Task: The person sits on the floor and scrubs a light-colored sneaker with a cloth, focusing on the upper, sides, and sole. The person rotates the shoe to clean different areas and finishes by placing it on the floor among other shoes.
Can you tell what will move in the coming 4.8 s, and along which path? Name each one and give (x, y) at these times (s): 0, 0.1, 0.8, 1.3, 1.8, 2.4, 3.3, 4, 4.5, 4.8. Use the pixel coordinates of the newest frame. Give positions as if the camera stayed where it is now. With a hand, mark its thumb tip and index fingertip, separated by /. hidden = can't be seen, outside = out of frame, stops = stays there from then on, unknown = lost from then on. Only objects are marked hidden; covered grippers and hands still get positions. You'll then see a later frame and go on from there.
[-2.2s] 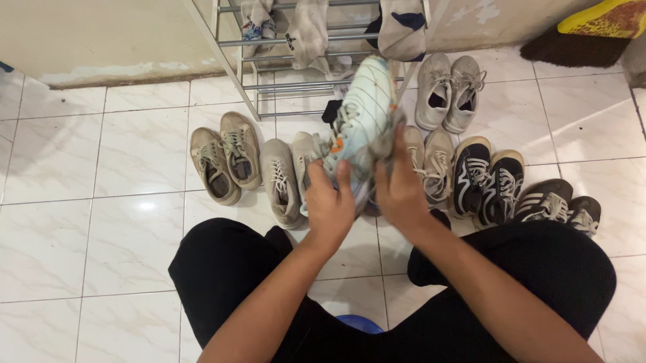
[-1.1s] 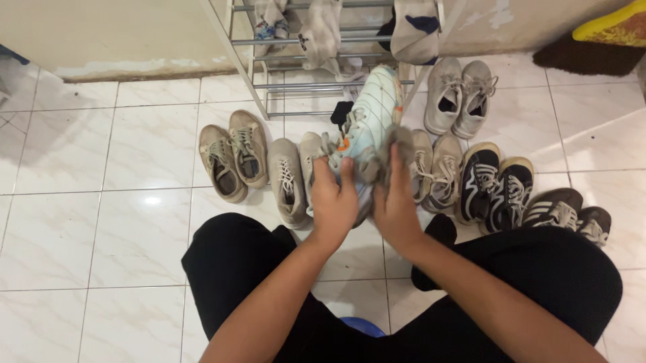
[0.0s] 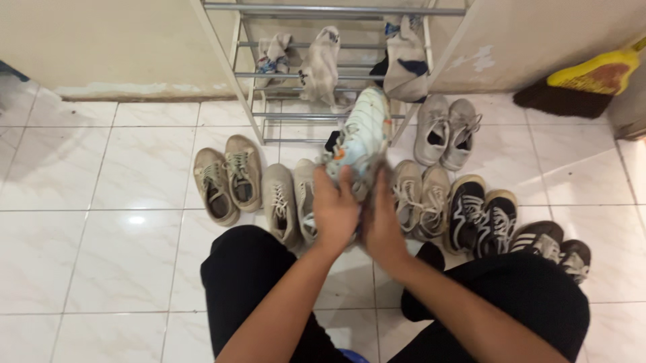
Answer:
light blue and mint sneaker: (359, 146) (349, 141) (361, 149) (361, 147) (353, 149) (380, 164) (369, 157) (350, 146) (388, 173) (354, 145)
gray cleaning cloth: (371, 176) (368, 174) (390, 146) (390, 149) (374, 170) (431, 127) (420, 134) (366, 181) (446, 135) (372, 181)
left hand: (349, 169)/(336, 173) (339, 165)/(327, 169) (354, 170)/(337, 174) (354, 176)/(340, 184) (345, 173)/(330, 178) (373, 195)/(355, 192) (359, 193)/(343, 185) (337, 178)/(327, 180) (368, 198)/(353, 193) (339, 176)/(332, 176)
right hand: (369, 205)/(387, 168) (357, 209)/(372, 172) (393, 185)/(389, 147) (387, 170)/(397, 137) (378, 211)/(376, 177) (430, 146)/(442, 113) (407, 148)/(437, 122) (355, 210)/(376, 174) (436, 149)/(455, 128) (360, 210)/(382, 175)

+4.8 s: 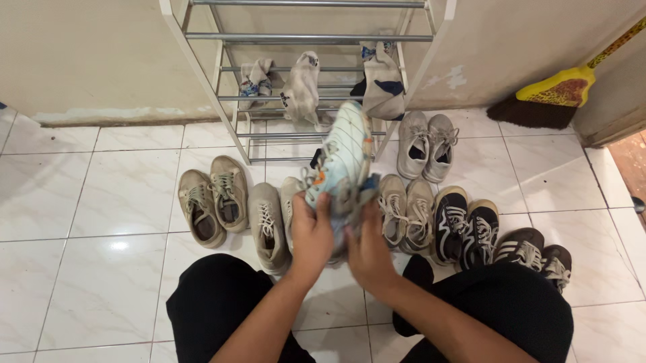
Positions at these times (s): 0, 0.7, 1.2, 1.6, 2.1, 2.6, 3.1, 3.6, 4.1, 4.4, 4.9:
light blue and mint sneaker: (339, 164) (369, 196) (340, 166) (360, 179) (342, 168) (363, 183) (340, 165) (366, 183) (333, 165) (348, 175) (358, 180)
gray cleaning cloth: (358, 199) (407, 150) (373, 184) (413, 158) (357, 192) (408, 141) (361, 183) (415, 141) (353, 201) (380, 177) (397, 166)
left hand: (325, 196)/(319, 195) (356, 221)/(343, 216) (326, 198)/(317, 195) (338, 205)/(333, 205) (328, 196)/(322, 197) (348, 214)/(336, 207) (326, 197)/(314, 192) (348, 213)/(333, 205) (313, 187)/(310, 184) (331, 198)/(320, 198) (339, 202)/(327, 196)
right hand: (348, 228)/(367, 192) (403, 171)/(423, 151) (361, 204)/(381, 181) (403, 166)/(407, 159) (357, 203)/(363, 187) (405, 154)/(416, 133) (356, 196)/(368, 176) (415, 150)/(428, 132) (343, 224)/(359, 196) (377, 177)/(394, 154) (389, 178)/(412, 161)

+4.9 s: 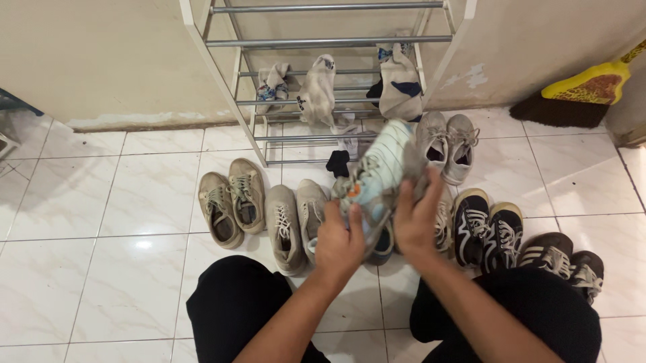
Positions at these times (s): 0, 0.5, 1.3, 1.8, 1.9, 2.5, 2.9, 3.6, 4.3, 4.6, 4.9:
light blue and mint sneaker: (374, 184) (341, 174) (346, 173) (333, 176) (340, 179) (329, 174) (357, 182) (322, 167) (368, 183) (352, 182) (335, 171)
gray cleaning cloth: (415, 169) (352, 217) (353, 201) (357, 213) (374, 192) (350, 223) (382, 182) (343, 220) (413, 142) (387, 185) (353, 236)
left hand: (356, 205)/(343, 200) (324, 192)/(319, 188) (331, 198)/(329, 201) (318, 193)/(319, 193) (327, 194)/(328, 192) (327, 196)/(318, 192) (356, 208)/(346, 201) (314, 191)/(309, 188) (363, 221)/(348, 212) (350, 217)/(331, 209) (327, 199)/(313, 192)
right hand: (407, 182)/(430, 165) (356, 234)/(360, 210) (359, 227)/(366, 205) (366, 226)/(377, 195) (376, 204)/(392, 170) (356, 246)/(351, 221) (378, 188)/(395, 168) (346, 250)/(352, 223) (402, 163)/(421, 137) (376, 200)/(396, 181) (350, 260)/(363, 235)

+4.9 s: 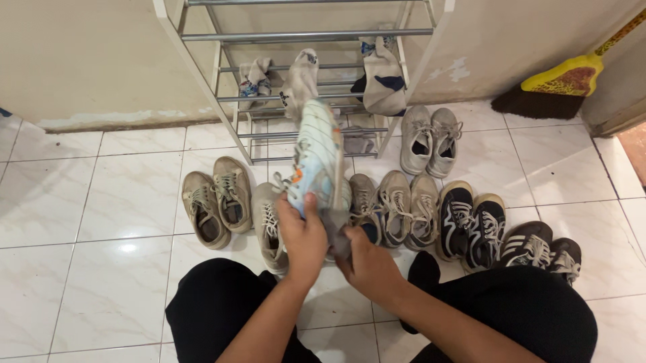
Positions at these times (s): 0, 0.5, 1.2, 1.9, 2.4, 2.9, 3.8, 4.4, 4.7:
light blue and mint sneaker: (318, 167) (352, 190) (345, 212) (334, 228) (312, 236) (347, 229) (321, 238) (328, 229) (344, 231)
gray cleaning cloth: (338, 232) (409, 165) (375, 176) (352, 175) (337, 189) (345, 174) (354, 189) (360, 211) (360, 187)
left hand: (310, 195)/(296, 188) (336, 207)/(327, 198) (360, 201)/(321, 158) (335, 195)/(313, 167) (297, 176)/(279, 162) (355, 212)/(334, 177) (344, 210)/(332, 177) (312, 182)/(307, 162) (351, 207)/(342, 179)
right hand: (335, 256)/(348, 230) (409, 167)/(414, 153) (347, 229)/(378, 179) (351, 212)/(354, 177) (333, 228)/(339, 187) (360, 202)/(353, 173) (352, 220)/(351, 192) (346, 243)/(354, 214) (362, 214)/(363, 185)

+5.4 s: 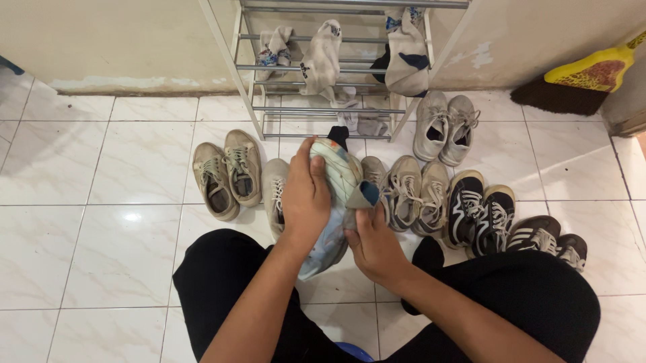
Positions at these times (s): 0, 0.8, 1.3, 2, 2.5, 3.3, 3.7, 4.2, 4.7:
light blue and mint sneaker: (335, 207) (306, 217) (337, 213) (356, 207) (344, 212) (347, 214) (343, 210) (305, 224) (293, 234)
gray cleaning cloth: (363, 196) (380, 157) (371, 191) (381, 159) (372, 186) (375, 172) (378, 207) (366, 163) (356, 170)
left hand: (318, 154)/(314, 134) (373, 198)/(366, 170) (316, 160)/(312, 140) (363, 190)/(358, 164) (332, 169)/(330, 151) (345, 178)/(340, 159) (335, 169)/(324, 160) (363, 205)/(345, 186) (352, 206)/(343, 193)
right hand: (348, 232)/(359, 199) (376, 190)/(381, 158) (356, 221)/(363, 189) (379, 183)/(384, 156) (362, 208)/(375, 181) (363, 203)/(379, 170) (360, 214)/(372, 191) (371, 191)/(366, 165) (359, 195)/(352, 173)

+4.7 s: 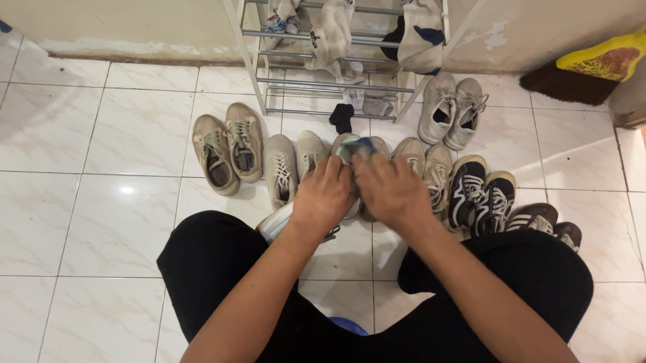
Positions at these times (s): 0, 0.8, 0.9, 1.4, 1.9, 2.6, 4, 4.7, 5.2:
light blue and mint sneaker: (293, 215) (287, 209) (285, 202) (331, 174) (299, 140) (324, 147) (303, 110) (378, 148) (305, 102)
gray cleaning cloth: (361, 151) (356, 160) (359, 163) (404, 156) (373, 175) (377, 133) (332, 171) (419, 110) (333, 182)
left hand: (354, 189)/(346, 175) (345, 187)/(345, 174) (344, 187)/(346, 174) (317, 171)/(280, 190) (282, 140)/(274, 154) (317, 131)/(293, 123) (287, 100)/(277, 98) (378, 150)/(359, 155) (292, 98)/(286, 110)
right hand: (363, 177)/(358, 154) (358, 196)/(354, 164) (357, 206)/(359, 166) (390, 168)/(399, 152) (353, 196)/(370, 177) (372, 167)/(388, 123) (345, 207)/(340, 169) (420, 126)/(440, 83) (349, 214)/(334, 186)

